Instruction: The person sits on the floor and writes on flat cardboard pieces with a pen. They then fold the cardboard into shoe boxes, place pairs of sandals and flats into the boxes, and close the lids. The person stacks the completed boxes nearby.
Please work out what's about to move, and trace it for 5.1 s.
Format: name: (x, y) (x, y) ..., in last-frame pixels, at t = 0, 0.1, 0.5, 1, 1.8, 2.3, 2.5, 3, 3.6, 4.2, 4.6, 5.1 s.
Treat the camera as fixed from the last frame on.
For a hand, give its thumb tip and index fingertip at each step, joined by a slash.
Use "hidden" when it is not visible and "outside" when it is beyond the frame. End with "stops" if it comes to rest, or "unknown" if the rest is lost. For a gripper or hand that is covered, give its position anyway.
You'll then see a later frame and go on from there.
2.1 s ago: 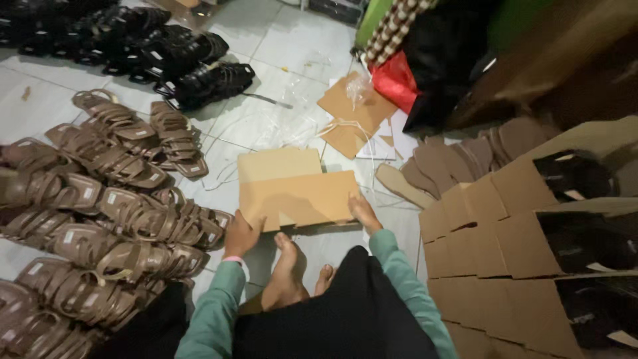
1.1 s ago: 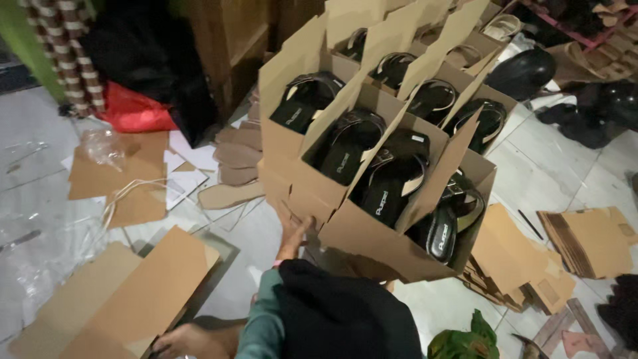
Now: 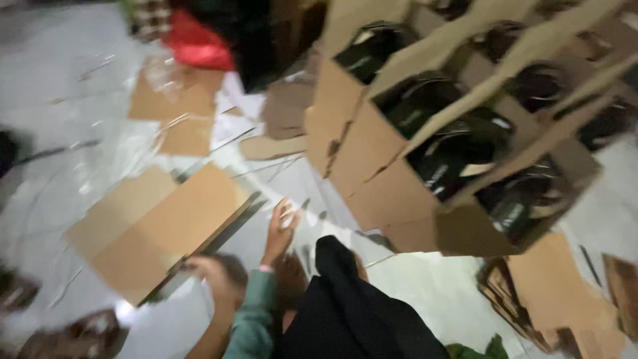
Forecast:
brown cardboard shoe box: (159, 231) (159, 231) (159, 229) (154, 228) (157, 227) (155, 228) (154, 229) (169, 222) (152, 200) (130, 218) (152, 238) (165, 247)
stack of flat cardboard box blanks: (161, 235) (161, 235) (158, 234) (147, 233) (116, 230) stops
left hand: (299, 215)/(287, 197) (255, 236)/(250, 223) (143, 288)/(109, 288) (171, 271)/(132, 263) (112, 319)/(141, 279) (136, 290)/(159, 272) (141, 283)/(154, 264) (124, 299)/(137, 272) (177, 309)/(151, 270) (171, 315)/(144, 259) (188, 316)/(165, 255) (195, 314)/(178, 253)
right hand: (368, 241)/(350, 237) (328, 240)/(318, 235) (224, 197)/(228, 182) (317, 205)/(312, 183) (295, 220)/(288, 208) (197, 254)/(185, 247) (197, 266)/(178, 264) (224, 212)/(201, 217) (214, 238)/(203, 234) (179, 230)/(162, 226) (194, 227)/(186, 217) (213, 230)/(210, 218)

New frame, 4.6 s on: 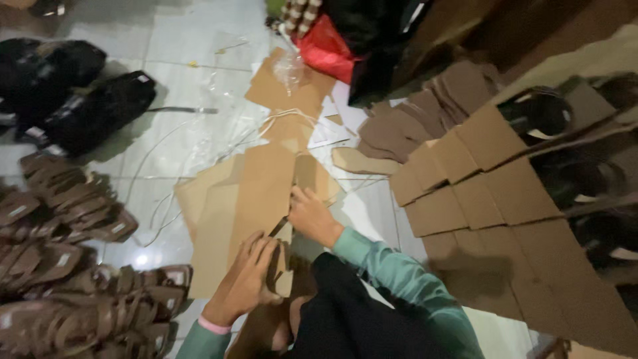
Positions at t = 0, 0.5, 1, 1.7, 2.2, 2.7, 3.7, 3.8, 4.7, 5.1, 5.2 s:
brown cardboard shoe box: (254, 214) (257, 225) (253, 220) (247, 214) (255, 210) (252, 212) (251, 199) (253, 198) (260, 185) stops
left hand: (280, 299)/(277, 236) (281, 298)/(282, 237) (281, 292)/(283, 236) (211, 241)/(177, 224) (226, 232)/(227, 228) (222, 231)/(224, 218) (177, 214)/(175, 204) (186, 203)/(189, 195) (135, 305)/(138, 294) (214, 237)/(197, 236) (196, 221)/(180, 227)
right hand: (292, 216)/(286, 204) (301, 223)/(299, 210) (304, 223)/(306, 210) (260, 213)/(277, 204) (285, 186)/(287, 173) (287, 197)/(279, 196) (291, 191)/(304, 180) (305, 210)/(296, 191) (316, 191)/(325, 163) (340, 170)/(343, 145) (346, 159)/(346, 142)

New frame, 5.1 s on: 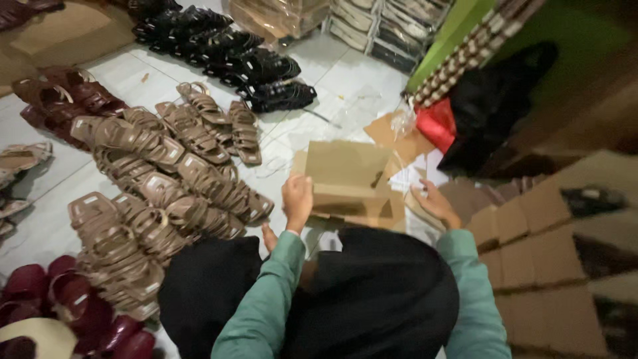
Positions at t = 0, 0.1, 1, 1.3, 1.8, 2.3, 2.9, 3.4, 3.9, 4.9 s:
brown cardboard shoe box: (347, 182) (347, 182) (321, 193) (317, 191) (319, 192) (315, 192) (310, 197) (321, 179) (314, 186) (314, 186)
brown cardboard shoe box: (354, 214) (354, 214) (331, 228) (323, 225) hidden hidden hidden hidden hidden hidden
stack of flat cardboard box blanks: (349, 204) (349, 204) (327, 227) (321, 227) stops
tan strappy sandal: (204, 182) (204, 182) (204, 182) (204, 182) (204, 182) (204, 182) hidden hidden (329, 234) (318, 176)
tan strappy sandal: hidden hidden hidden hidden hidden hidden hidden hidden (342, 233) (415, 232)
left hand: (309, 179)/(299, 175) (301, 171)/(288, 172) (279, 177)/(271, 192) (278, 176)/(270, 171) (282, 174)/(279, 176) (184, 188)/(143, 182) (256, 192)/(230, 160) (331, 218)/(336, 203) (318, 253)/(328, 228) (302, 203)/(291, 169)
right hand: (410, 189)/(420, 180) (418, 187)/(424, 182) (363, 203)/(368, 204) (366, 193)/(372, 191) (335, 209)/(337, 205) (333, 206)/(339, 189) (325, 206)/(330, 196) (329, 205)/(332, 195) (370, 234)/(358, 210) (449, 252)/(443, 242)

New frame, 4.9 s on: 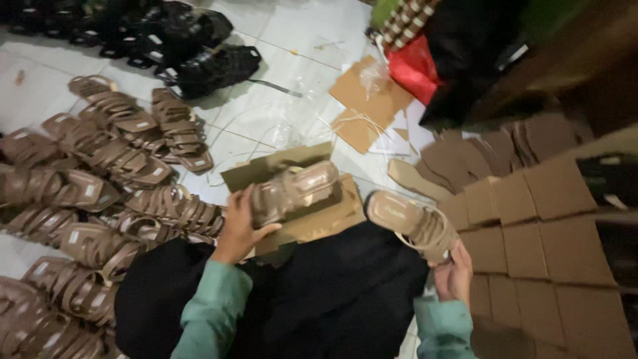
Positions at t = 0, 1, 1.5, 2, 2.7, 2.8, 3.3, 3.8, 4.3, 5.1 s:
brown cardboard shoe box: (287, 197) (287, 197) (287, 197) (287, 197) (287, 194) (288, 196) (287, 198) (289, 201) (285, 198) (272, 203)
tan strappy sandal: (289, 191) (275, 209) (285, 211) (285, 211) hidden hidden hidden hidden hidden hidden
tan strappy sandal: (414, 224) (327, 198) (303, 189) (292, 192) (294, 196) (296, 198) (289, 198) (292, 203) (287, 203) (277, 209)
left hand: (278, 229)/(253, 190) (276, 210)/(261, 199) (251, 206)/(248, 194) (258, 218)/(257, 197) (258, 218)/(258, 204) (254, 213)/(256, 208) (244, 223)/(242, 207) (248, 226)/(238, 198) (258, 230)/(233, 194) (261, 225)/(234, 199)
right hand: (455, 245)/(446, 231) (377, 195)/(366, 189) (349, 187)/(343, 178) (330, 196)/(322, 188) (321, 195)/(318, 186) (321, 198)/(318, 189) (334, 188)/(325, 175) (339, 201)/(328, 176) (327, 207)/(321, 176) (281, 184)/(290, 151)

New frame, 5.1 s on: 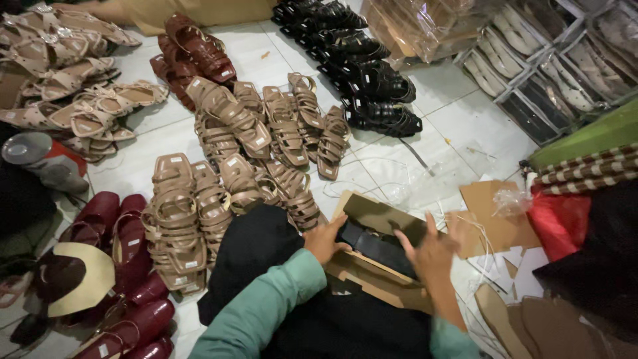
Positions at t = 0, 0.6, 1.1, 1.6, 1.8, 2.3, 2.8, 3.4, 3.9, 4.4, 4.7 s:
brown cardboard shoe box: (379, 239) (382, 243) (386, 245) (385, 244) (384, 244) (382, 245) outside outside outside hidden hidden
brown cardboard shoe box: hidden (385, 217) (385, 217) (385, 217) (385, 217) (385, 217) (385, 217) (373, 248) (373, 250) (402, 236) (395, 238)
left hand: (349, 250)/(344, 216) (345, 246)/(335, 204) (361, 258)/(367, 249) (349, 257)/(363, 250) (348, 252)/(363, 249) (355, 255)/(363, 250) (331, 224)/(330, 220) (337, 278)/(353, 276) (327, 266)/(345, 274) (345, 283)/(359, 278) (360, 306)/(371, 280)
right hand: (397, 231)/(429, 210) (380, 258)/(372, 239) (390, 272)/(384, 250) (405, 283)/(395, 261) (401, 279)/(394, 260) (370, 265)/(387, 225) outside outside outside (397, 320)/(399, 305) (393, 287)/(391, 277)

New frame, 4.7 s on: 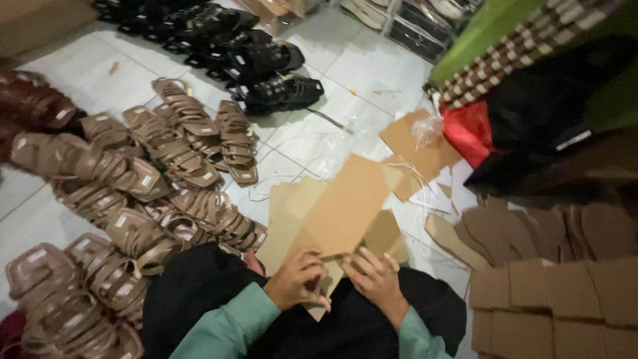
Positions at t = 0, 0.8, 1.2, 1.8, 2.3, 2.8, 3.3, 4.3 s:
brown cardboard shoe box: (334, 219) (323, 241) (330, 239) (331, 233) (341, 234) (331, 237) (320, 219) (322, 222)
tan strappy sandal: (219, 217) (219, 217) (219, 217) (219, 217) (219, 217) (219, 217) (219, 217) (216, 201)
left hand: (324, 307)/(324, 277) (290, 242)/(265, 221) (290, 244)/(286, 215) (302, 238)/(307, 235) (308, 239)/(301, 230) (284, 223)/(279, 209) (259, 207)/(259, 207) (252, 201)/(223, 211)
right hand: (349, 269)/(343, 262) (355, 265)/(364, 253) (343, 239)/(345, 229) (356, 244)/(356, 232) (374, 223)/(375, 216) (369, 226)/(380, 217) (360, 257)/(357, 249) (354, 260)/(352, 249)

